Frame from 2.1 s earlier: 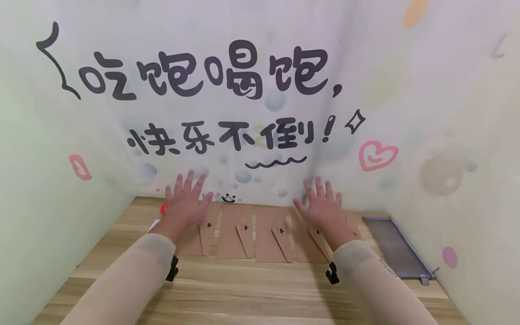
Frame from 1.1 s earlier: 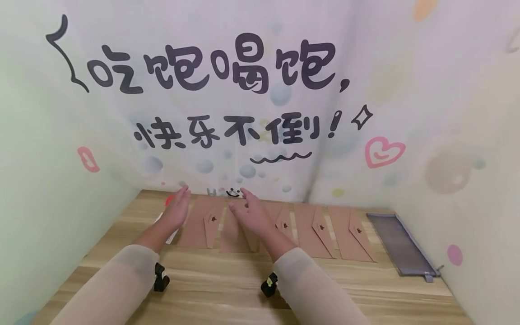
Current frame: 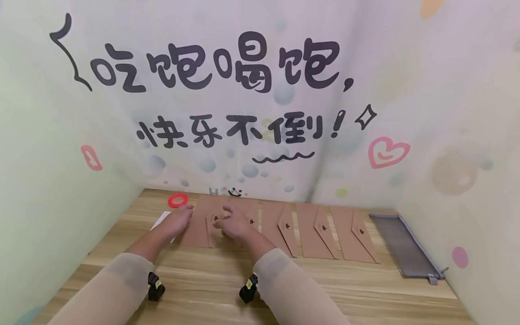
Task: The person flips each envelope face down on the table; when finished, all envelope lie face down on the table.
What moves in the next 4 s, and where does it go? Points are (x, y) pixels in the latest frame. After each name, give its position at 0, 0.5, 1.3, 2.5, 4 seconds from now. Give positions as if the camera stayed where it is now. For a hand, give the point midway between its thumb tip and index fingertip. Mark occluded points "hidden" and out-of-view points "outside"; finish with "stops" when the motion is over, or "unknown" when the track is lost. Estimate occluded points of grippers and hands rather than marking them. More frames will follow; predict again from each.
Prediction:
left hand: (192, 207) (197, 210) (215, 203) (187, 220) (230, 209)
right hand: (218, 214) (221, 212) (209, 207) (215, 215) (262, 205)

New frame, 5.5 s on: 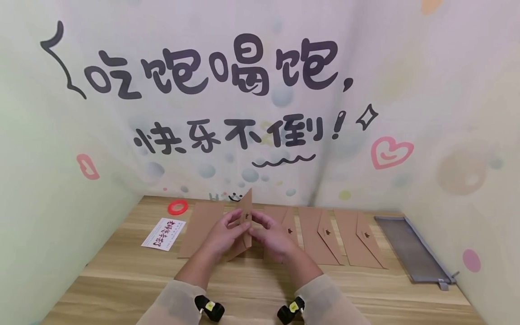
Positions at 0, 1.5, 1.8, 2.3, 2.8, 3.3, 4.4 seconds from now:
left hand: (246, 216) (224, 221) (225, 222) (229, 216) (244, 213) (268, 217) (275, 228)
right hand: (248, 219) (255, 222) (255, 222) (255, 217) (286, 210) (304, 214) (302, 216)

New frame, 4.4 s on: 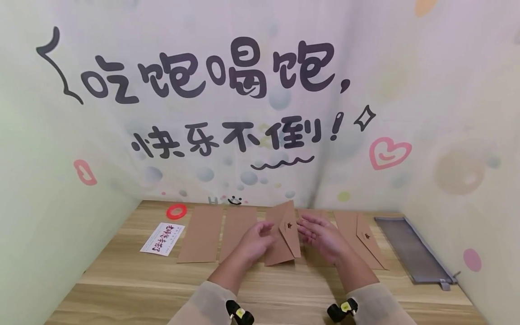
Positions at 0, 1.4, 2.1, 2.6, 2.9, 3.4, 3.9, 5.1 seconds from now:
left hand: (275, 231) (287, 225) (271, 228) (269, 229) (268, 229) (281, 229) (306, 234) (313, 238)
right hand: (302, 219) (287, 225) (299, 225) (298, 225) (295, 225) (313, 215) (340, 219) (337, 225)

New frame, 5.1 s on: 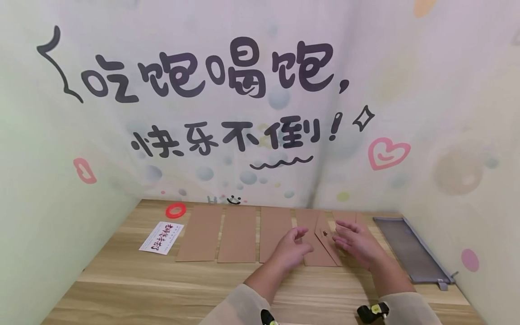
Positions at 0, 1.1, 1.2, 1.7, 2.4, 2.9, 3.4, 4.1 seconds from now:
left hand: (311, 237) (320, 237) (321, 236) (322, 233) (312, 236) (305, 239) (314, 241) (352, 238)
right hand: (335, 224) (325, 222) (323, 222) (317, 225) (327, 224) (331, 224) (337, 220) (377, 223)

